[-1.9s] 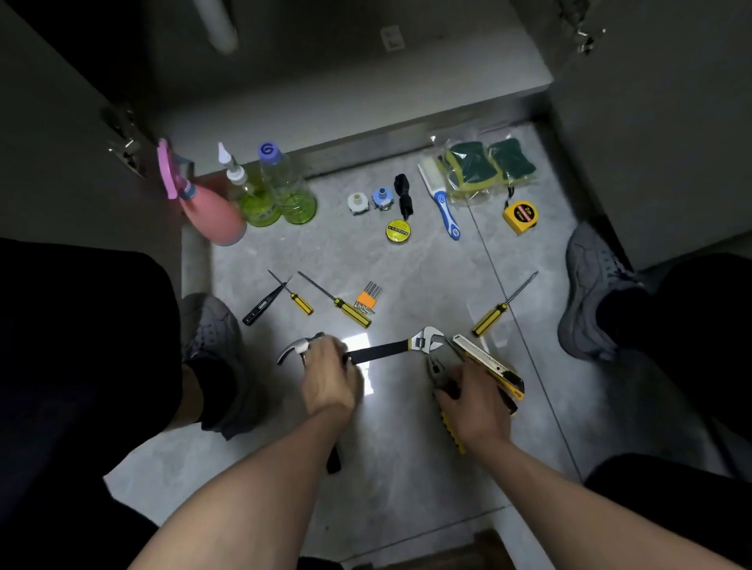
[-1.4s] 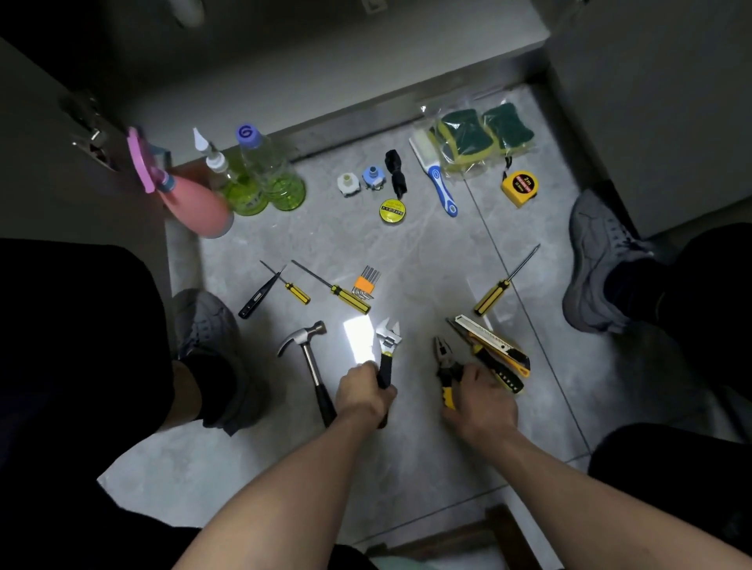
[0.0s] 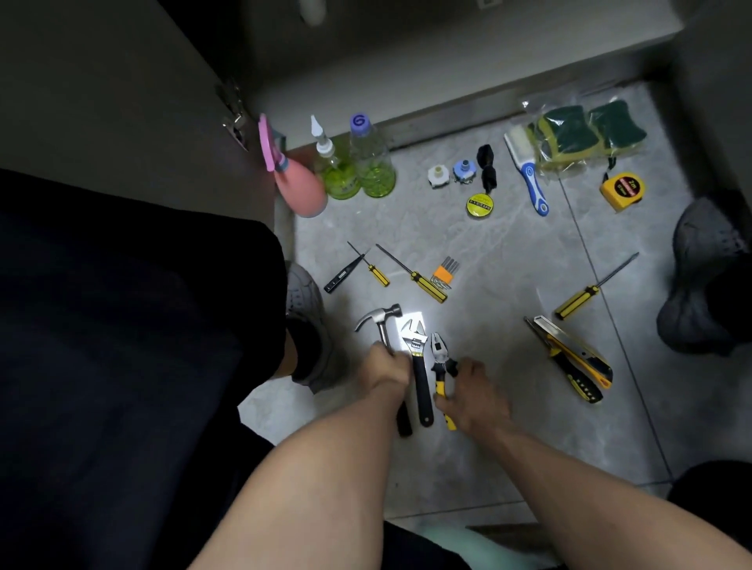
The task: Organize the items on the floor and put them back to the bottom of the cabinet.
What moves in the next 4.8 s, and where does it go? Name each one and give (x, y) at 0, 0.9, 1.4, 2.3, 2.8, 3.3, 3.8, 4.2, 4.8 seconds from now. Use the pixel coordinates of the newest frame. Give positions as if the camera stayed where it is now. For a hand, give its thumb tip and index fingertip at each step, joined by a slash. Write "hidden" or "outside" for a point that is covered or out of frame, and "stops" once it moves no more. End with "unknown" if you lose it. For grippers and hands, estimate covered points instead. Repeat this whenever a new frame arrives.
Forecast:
yellow utility knife: (575, 350) (525, 355) (496, 352) (499, 355) (473, 375) (479, 385) stops
black-handled screwdriver: (569, 367) (516, 368) (482, 370) (461, 340) (430, 372) (515, 370) (514, 367) (510, 366) (507, 367)
yellow flathead screwdriver: (593, 289) (593, 289) (593, 289) (593, 289) (593, 289) (593, 289) (573, 307) (546, 350) (529, 361)
left hand: (396, 351)/(395, 356) (435, 351)/(436, 362) (439, 368)/(434, 367) (455, 320)/(445, 328) (423, 345)/(415, 349) (521, 346)/(504, 350) (523, 351)/(502, 356) (515, 353)/(498, 353) (507, 348)/(491, 347)
right hand: (437, 392)/(460, 373) (507, 377)/(525, 369) (491, 364)/(498, 371) (500, 359)/(506, 374) (475, 379)/(491, 382) (592, 311)/(598, 332) (559, 325)/(575, 333) (537, 370)/(549, 368) (524, 383)/(537, 378)

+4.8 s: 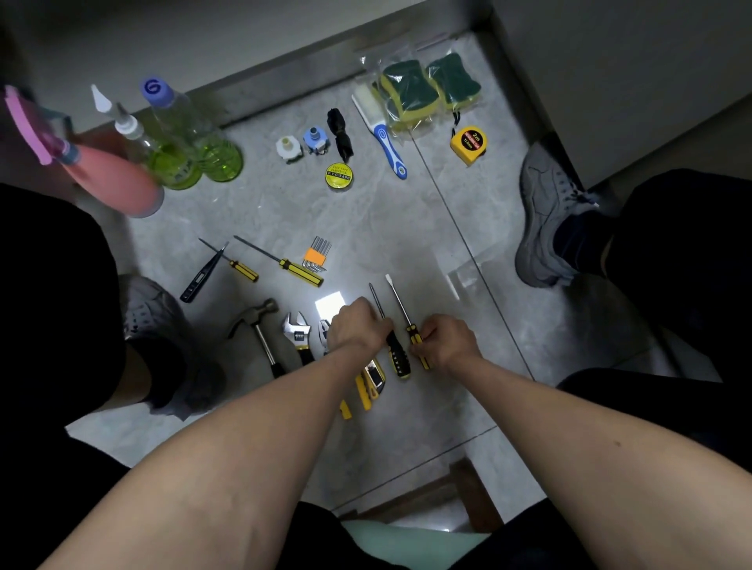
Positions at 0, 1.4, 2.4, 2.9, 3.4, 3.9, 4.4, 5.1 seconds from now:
long yellow screwdriver: (284, 264) (303, 256) (427, 325) stops
small yellow screwdriver: (233, 263) (250, 254) (376, 320) (467, 302) (445, 328) stops
black voltage tester pen: (203, 274) (203, 274) (203, 274) (203, 274) (203, 274) (203, 274) (224, 279) (352, 274)
hex key set in orange holder: (315, 255) (315, 255) (315, 255) (315, 255) (315, 255) (315, 255) (316, 260) (458, 286)
left hand: (388, 320)/(374, 323) (261, 262)/(252, 267) (381, 333)/(371, 334) (434, 313)/(433, 325) (328, 320)/(331, 329) (245, 267)/(244, 268) (225, 292)/(217, 289) (352, 294)/(347, 295)
right hand: (412, 349)/(422, 342) (320, 276)/(325, 274) (437, 339)/(444, 343) (462, 302)/(469, 306) (450, 338)/(446, 331) (372, 272)/(370, 266) (322, 269)/(316, 251) (452, 281)/(454, 274)

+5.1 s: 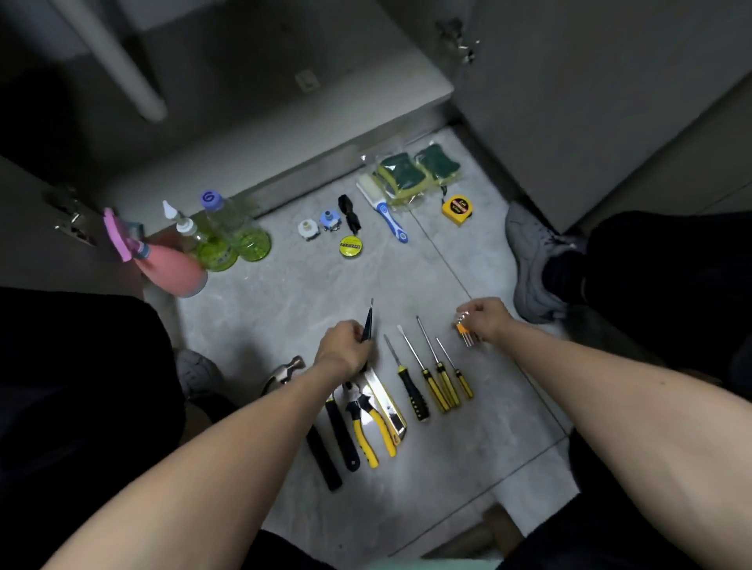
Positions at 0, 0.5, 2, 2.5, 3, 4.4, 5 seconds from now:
black voltage tester pen: (368, 326) (360, 353) (418, 319) (493, 374) (472, 363) stops
hex key set in orange holder: (464, 329) (438, 312) hidden (443, 311) stops
yellow-labelled electrical tape roll: (350, 246) (350, 246) (350, 246) (350, 246) (350, 246) (374, 295) (441, 307)
yellow tape measure: (457, 209) (457, 209) (457, 209) (457, 209) (457, 209) (476, 308) (503, 346)
left hand: (368, 343)/(364, 344) (350, 365)/(352, 365) (404, 335)/(400, 338) (377, 343)/(377, 361) (374, 324)/(372, 340) (391, 300)/(368, 290) (457, 314)/(444, 297)
right hand: (458, 325)/(459, 318) (439, 312)/(437, 304) (436, 296)/(428, 300) (466, 356)/(473, 362) (455, 329)/(471, 341) (465, 322)/(472, 302) (489, 350)/(504, 336)

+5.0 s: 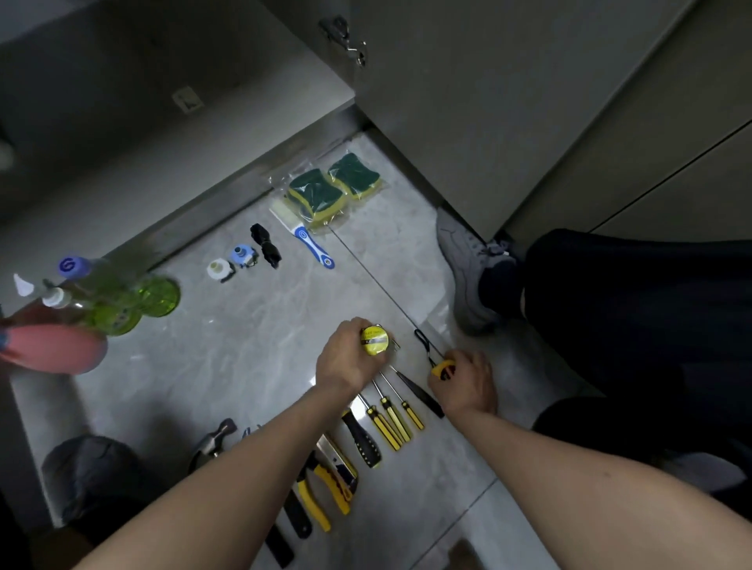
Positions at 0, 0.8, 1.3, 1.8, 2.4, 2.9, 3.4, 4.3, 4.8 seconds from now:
yellow-labelled electrical tape roll: (375, 341) (411, 318) stops
yellow tape measure: (445, 371) (436, 348) (442, 367) (442, 367) hidden hidden hidden hidden hidden
pink spray bottle: (47, 348) (47, 348) (47, 348) (47, 348) (47, 348) (72, 343) (60, 336) outside (171, 99)
pump bottle of green soap: (98, 313) (98, 313) (98, 313) (98, 313) (98, 313) (98, 313) (83, 318) (48, 109) (231, 83)
left hand: (391, 348)/(376, 330) (419, 327)/(404, 300) (298, 346)/(294, 353) (195, 225)/(192, 244) (41, 264)/(40, 267) outside outside outside (116, 22)/(110, 20)
right hand: (434, 374)/(448, 356) (424, 358)/(440, 336) (394, 333)/(384, 320) (298, 181)/(313, 192) (166, 222)/(169, 218) (31, 278)/(15, 254) (20, 289)/(19, 287) outside (197, 14)/(198, 14)

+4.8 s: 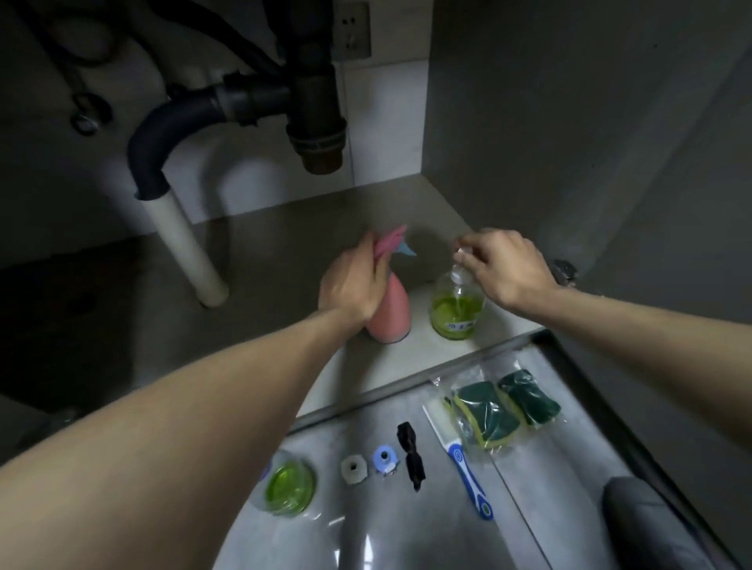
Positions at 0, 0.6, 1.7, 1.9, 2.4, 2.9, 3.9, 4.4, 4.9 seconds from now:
pink spray bottle: (389, 301) (393, 286) (462, 227) (462, 228) (462, 234) stops
pump bottle of green soap: (456, 304) (456, 301) (494, 269) stops
clear bottle with purple cap: (277, 483) (277, 483) (277, 483) (277, 483) (277, 483) (292, 486) (530, 280) stops
left hand: (385, 247)/(375, 241) (418, 319)/(382, 283) (469, 263)/(452, 231) (471, 263)/(449, 230) (380, 308)/(384, 306) (297, 444)/(277, 440) (369, 416)/(361, 423) (367, 458)/(361, 432) (496, 405)/(473, 391)
right hand: (457, 253)/(451, 249) (442, 327)/(461, 274) (474, 275)/(522, 258) (472, 276)/(522, 259) (454, 339)/(463, 317) (392, 452)/(380, 421) (501, 297)/(546, 281) (478, 369)/(493, 376) (548, 410)/(549, 398)

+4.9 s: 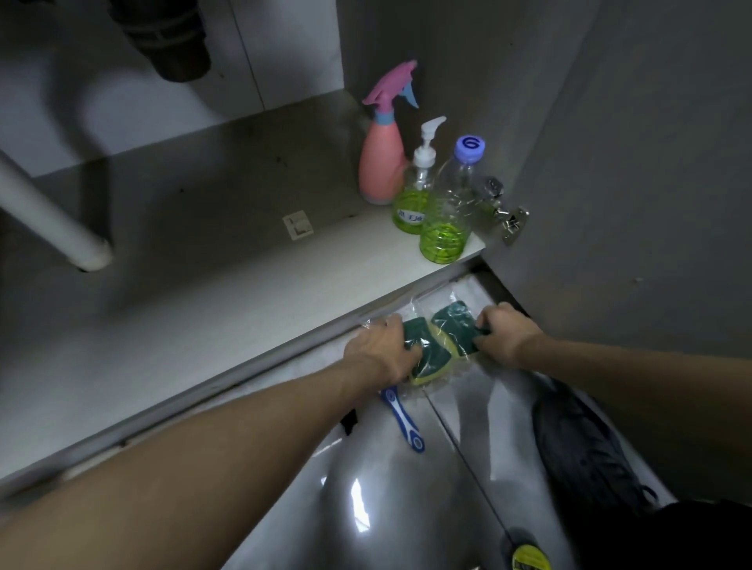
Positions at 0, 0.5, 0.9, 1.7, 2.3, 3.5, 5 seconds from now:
wrapped green and yellow sponge: (424, 350) (419, 349) (399, 321) (274, 233) (271, 226) (334, 201) (319, 194)
wrapped green and yellow sponge: (458, 327) (451, 324) (454, 322) (359, 247) (382, 240) (385, 255) (385, 255)
wrapped green and yellow sponge: hidden hidden (410, 362) (410, 362) (410, 362) (404, 352) (344, 195)
left hand: (423, 343)/(401, 330) (442, 344)/(398, 318) (423, 302)/(401, 302) (254, 255)/(274, 221) (273, 227)/(260, 228) (344, 221)/(347, 197) (272, 286)/(283, 284)
right hand: (478, 340)/(480, 327) (442, 350)/(468, 326) (449, 336)/(463, 331) (346, 267)/(362, 249) (365, 279)/(372, 237) (389, 358)/(408, 336) (352, 194)/(355, 167)

